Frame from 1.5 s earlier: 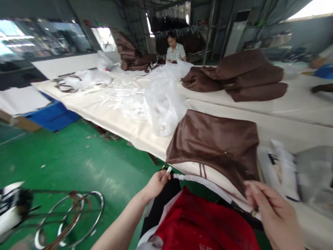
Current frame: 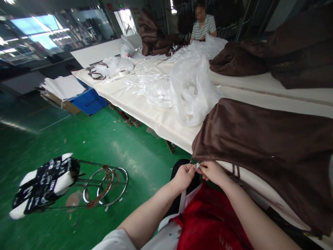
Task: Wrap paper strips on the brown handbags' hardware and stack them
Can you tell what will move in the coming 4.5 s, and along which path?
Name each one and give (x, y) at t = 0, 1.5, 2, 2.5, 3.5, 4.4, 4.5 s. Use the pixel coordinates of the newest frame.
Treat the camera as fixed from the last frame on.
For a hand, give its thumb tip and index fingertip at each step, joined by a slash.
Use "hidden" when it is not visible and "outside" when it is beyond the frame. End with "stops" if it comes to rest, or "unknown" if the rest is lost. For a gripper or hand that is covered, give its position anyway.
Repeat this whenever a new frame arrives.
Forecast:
brown leather handbag: (268, 149) (268, 149) (268, 149) (268, 149) (262, 145) (238, 125) (235, 129)
long white paper strip: (185, 189) hidden (198, 183) (181, 213) hidden hidden hidden

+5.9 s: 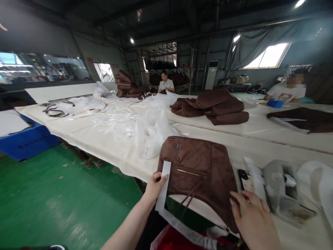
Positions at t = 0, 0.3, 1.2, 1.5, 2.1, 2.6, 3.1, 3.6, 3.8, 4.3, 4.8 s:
brown leather handbag: (197, 170) (197, 170) (195, 174) (195, 174) (196, 174) (197, 175) (198, 177) (204, 174) stops
long white paper strip: (163, 185) (159, 185) (162, 209) (164, 207) (167, 212) (167, 211) (177, 212) (181, 212) (178, 217) (188, 206) (197, 194)
left hand: (168, 175)/(165, 178) (162, 180)/(162, 179) (170, 208)/(167, 211) (169, 210)/(168, 209) (171, 210)/(168, 217) (171, 213)/(166, 218) (188, 209)/(183, 214) (197, 204)/(191, 211) (198, 200)/(193, 207) (205, 193)/(200, 199) (203, 188)/(203, 193)
right hand: (231, 202)/(229, 195) (202, 181)/(199, 181) (192, 204)/(190, 204) (199, 191)/(199, 192) (202, 191)/(205, 194) (200, 192)/(202, 195) (195, 193)/(192, 193) (199, 194)/(201, 207) (205, 194)/(206, 189) (208, 196)/(204, 186) (208, 193)/(205, 195)

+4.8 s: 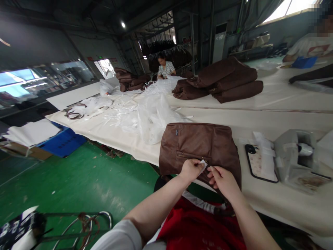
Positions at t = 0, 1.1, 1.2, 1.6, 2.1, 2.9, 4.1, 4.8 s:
long white paper strip: (199, 170) (201, 167) (202, 166) (198, 174) (189, 183) (192, 183) (189, 193) (193, 187)
left hand: (204, 164)/(206, 169) (200, 175)/(202, 167) (199, 174)/(202, 166) (199, 167)/(202, 173) (199, 171)/(201, 176) (204, 168)/(202, 175) (201, 168)/(200, 177) (200, 169)/(200, 178)
right hand: (210, 169)/(207, 170) (201, 163)/(204, 174) (202, 165)/(204, 175) (203, 167)/(202, 173) (259, 168)/(256, 165) (321, 190)/(314, 191) (204, 176)/(202, 179) (202, 173)/(201, 177)

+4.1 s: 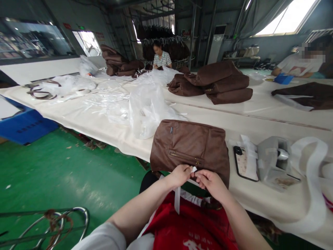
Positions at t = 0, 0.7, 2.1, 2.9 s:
long white paper strip: (180, 191) (183, 184) (181, 198) (195, 186)
left hand: (195, 167)/(192, 176) (193, 168)/(193, 177) (192, 174)/(197, 186) (144, 146)/(148, 150)
right hand: (197, 175)/(194, 178) (195, 171)/(193, 176) (193, 168)/(186, 170) (225, 170)/(230, 170)

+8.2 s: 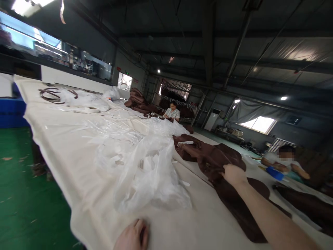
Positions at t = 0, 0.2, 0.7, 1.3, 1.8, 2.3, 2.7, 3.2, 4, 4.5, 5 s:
brown leather handbag: (221, 162) (239, 159) hidden outside outside outside outside stops
left hand: (145, 227)/(146, 232) (151, 234)/(148, 228) outside/(85, 222) outside/(149, 231) outside/(152, 228) outside/(174, 223) outside outside outside outside outside
right hand: (221, 171)/(224, 171) (245, 138)/(256, 142) unknown

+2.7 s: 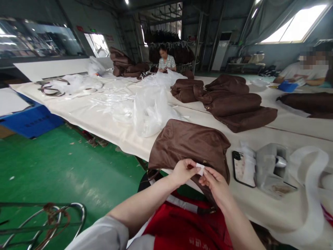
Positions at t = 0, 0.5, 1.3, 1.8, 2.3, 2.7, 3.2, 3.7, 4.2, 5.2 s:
left hand: (202, 168)/(197, 168) (196, 164)/(196, 167) (196, 168)/(198, 170) (198, 165)/(198, 169) (195, 166)/(199, 169) (195, 168)/(199, 169) (194, 164)/(196, 166) (196, 171)/(197, 166) (193, 165)/(197, 168) (200, 167)/(194, 167)
right hand: (204, 170)/(200, 169) (204, 166)/(205, 170) (199, 169)/(198, 170) (202, 170)/(199, 170) (199, 166)/(197, 168) (202, 165)/(198, 167) (196, 164)/(195, 169) stops

